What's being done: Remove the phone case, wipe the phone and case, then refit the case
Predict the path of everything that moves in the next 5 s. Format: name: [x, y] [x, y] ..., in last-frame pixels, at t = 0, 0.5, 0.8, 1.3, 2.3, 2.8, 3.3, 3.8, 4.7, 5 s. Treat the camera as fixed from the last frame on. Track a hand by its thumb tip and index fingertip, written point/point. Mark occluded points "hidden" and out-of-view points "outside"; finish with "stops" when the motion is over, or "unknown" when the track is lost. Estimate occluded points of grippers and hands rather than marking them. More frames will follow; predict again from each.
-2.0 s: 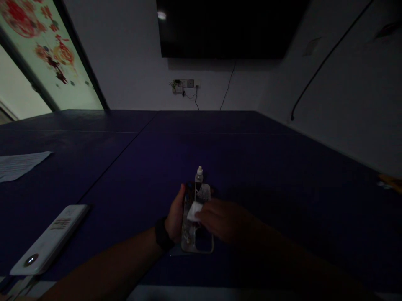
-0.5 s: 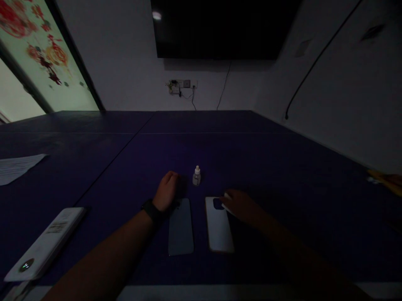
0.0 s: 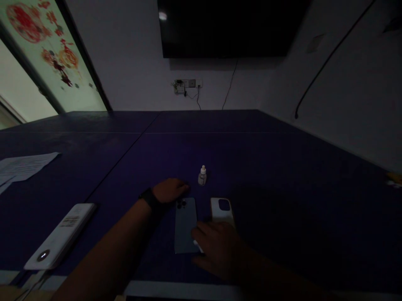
blue smartphone: [186, 225] [187, 225] [191, 217] [206, 207] [203, 210] [202, 210] [202, 214] stops
white cleaning wipe: [198, 245] [197, 250] [199, 251] [221, 249] [192, 210] [193, 226] [196, 216] [196, 205] [203, 199] [201, 238]
left hand: [192, 188]/[185, 195] [198, 192]/[194, 196] [198, 184]/[193, 192] [193, 182]/[214, 191] [192, 189]/[205, 189] [192, 188]/[208, 189] [193, 189]/[207, 188] [192, 189]/[204, 186] stops
right hand: [193, 266]/[195, 243] [196, 258]/[196, 248] [198, 250]/[197, 246] [204, 233]/[204, 225] [199, 221]/[193, 223] [199, 238]/[193, 243] [200, 227]/[190, 226] [203, 219]/[193, 220] [209, 219]/[197, 217] [211, 239]/[201, 245]

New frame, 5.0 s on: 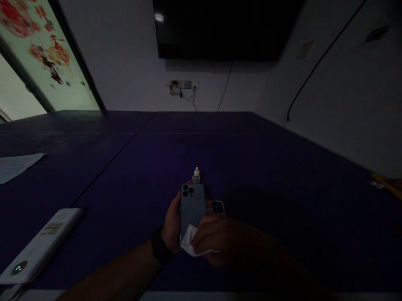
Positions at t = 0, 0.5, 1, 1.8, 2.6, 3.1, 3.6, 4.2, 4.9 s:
blue smartphone: [194, 217] [196, 219] [194, 213] [195, 215] [196, 216] [193, 218] [183, 205] stops
white cleaning wipe: [192, 242] [209, 198] [193, 202] [195, 203] [202, 192] [215, 185] [192, 218] [188, 212] [195, 210]
left hand: [183, 190]/[197, 185] [185, 192]/[206, 197] [194, 220]/[201, 199] [193, 232]/[202, 202] [190, 234]/[196, 204] [178, 190]/[201, 196] [169, 187]/[183, 192] [170, 190]/[182, 194] [167, 190]/[180, 193]
right hand: [202, 243]/[192, 249] [211, 203]/[205, 204] [214, 210]/[199, 206] [215, 212]/[200, 208] [216, 212]/[201, 206] [226, 188]/[217, 184] [199, 223]/[194, 224] [196, 220]/[190, 218] [197, 217]/[193, 218]

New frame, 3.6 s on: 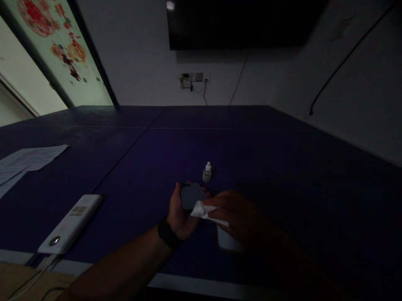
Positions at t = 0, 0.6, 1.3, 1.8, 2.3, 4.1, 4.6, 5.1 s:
blue smartphone: [195, 199] [195, 199] [192, 199] [192, 199] [196, 200] [195, 206] [198, 209] [201, 212]
white cleaning wipe: [205, 212] [201, 206] [208, 204] [199, 205] [223, 204] [226, 196] [203, 208] [196, 239]
right hand: [212, 217]/[207, 218] [209, 214]/[203, 211] [210, 211]/[206, 212] [207, 210]/[203, 212] [220, 208]/[217, 204] [226, 203]/[221, 198] [208, 214]/[201, 216] [205, 237]/[199, 240]

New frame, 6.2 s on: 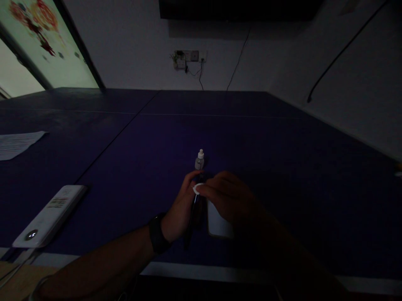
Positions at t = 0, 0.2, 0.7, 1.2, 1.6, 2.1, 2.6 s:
blue smartphone: [193, 211] [193, 211] [194, 213] [197, 217] [200, 222] [201, 222] [192, 205]
white cleaning wipe: [198, 189] [193, 201] [193, 208] [199, 195] [210, 191] [213, 199] [226, 170]
right hand: [203, 197]/[194, 195] [202, 204]/[192, 202] [202, 209]/[190, 209] [210, 198]/[198, 195] [223, 199]/[208, 194] [226, 206]/[212, 202] [230, 168]/[225, 169]

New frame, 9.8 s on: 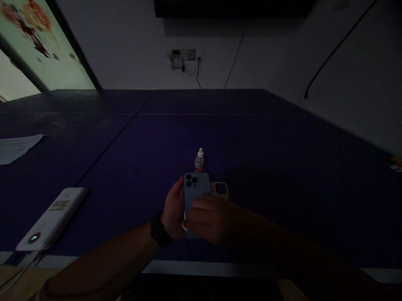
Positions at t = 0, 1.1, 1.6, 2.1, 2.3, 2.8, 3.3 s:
white cleaning wipe: [185, 225] [199, 205] [201, 241] [207, 185] [202, 215] [210, 178] [198, 180]
right hand: [190, 222]/[193, 224] [206, 215]/[202, 214] [211, 236]/[212, 237] [211, 201]/[209, 197] [210, 212]/[206, 210] [214, 184]/[211, 180] [202, 186]/[198, 187]

